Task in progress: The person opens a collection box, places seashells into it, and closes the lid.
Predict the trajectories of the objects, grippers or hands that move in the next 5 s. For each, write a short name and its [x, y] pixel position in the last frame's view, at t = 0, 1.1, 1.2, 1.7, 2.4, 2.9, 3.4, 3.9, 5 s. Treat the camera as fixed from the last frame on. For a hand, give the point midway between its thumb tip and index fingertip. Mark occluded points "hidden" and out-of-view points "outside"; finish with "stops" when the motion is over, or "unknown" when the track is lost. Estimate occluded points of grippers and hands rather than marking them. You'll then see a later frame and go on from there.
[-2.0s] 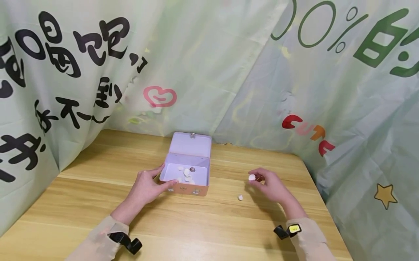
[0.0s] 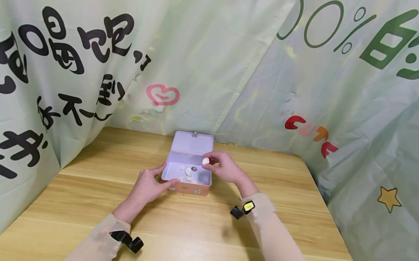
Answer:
larger white seashell: [206, 161] hidden hidden [201, 169] stops
small white seashell: [242, 197] [242, 197] [242, 197] [242, 197] [242, 197] [242, 197] [242, 197] [242, 197] [240, 183]
right hand: [205, 164] [197, 166] [199, 166] [218, 166] [239, 174] [244, 188] [243, 199] [244, 199] [242, 184]

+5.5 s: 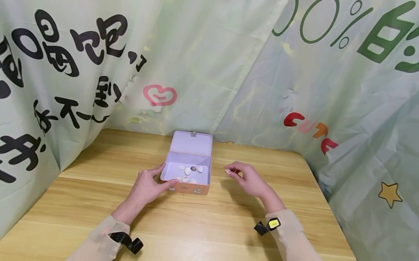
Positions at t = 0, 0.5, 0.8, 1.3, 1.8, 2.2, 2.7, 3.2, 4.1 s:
small white seashell: [228, 171] [215, 165] [208, 161] [199, 165] [195, 168] [195, 169] [196, 174] stops
left hand: [174, 172] [174, 172] [174, 172] [174, 172] [174, 172] [174, 172] [172, 167] [169, 146] [175, 143]
right hand: [229, 172] [216, 167] [209, 163] [200, 167] [197, 170] [196, 170] [205, 162] [214, 149] [215, 148]

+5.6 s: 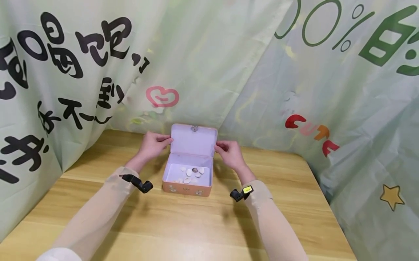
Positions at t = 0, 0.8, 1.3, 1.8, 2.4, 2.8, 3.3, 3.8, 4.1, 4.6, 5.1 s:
pink tin box with hinged lid: [190, 164] [190, 165] [190, 167] [189, 168] [189, 170] stops
left hand: [175, 139] [174, 142] [175, 145] [176, 148] [175, 150] [175, 151] [174, 154] [173, 155] [173, 158] [173, 164] [173, 170]
right hand: [218, 146] [218, 149] [218, 151] [218, 154] [218, 157] [216, 165] [203, 172] [190, 171] [190, 173] [190, 181] [189, 189]

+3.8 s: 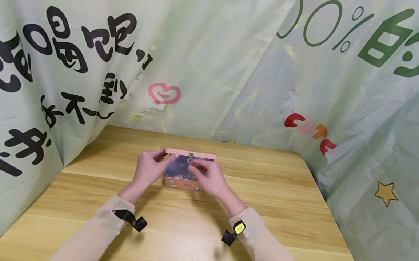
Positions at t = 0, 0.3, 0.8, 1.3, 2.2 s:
left hand: [175, 152] [175, 154] [175, 160] [175, 166] [174, 173]
right hand: [192, 167] [192, 170] [191, 177] [190, 184] [189, 192]

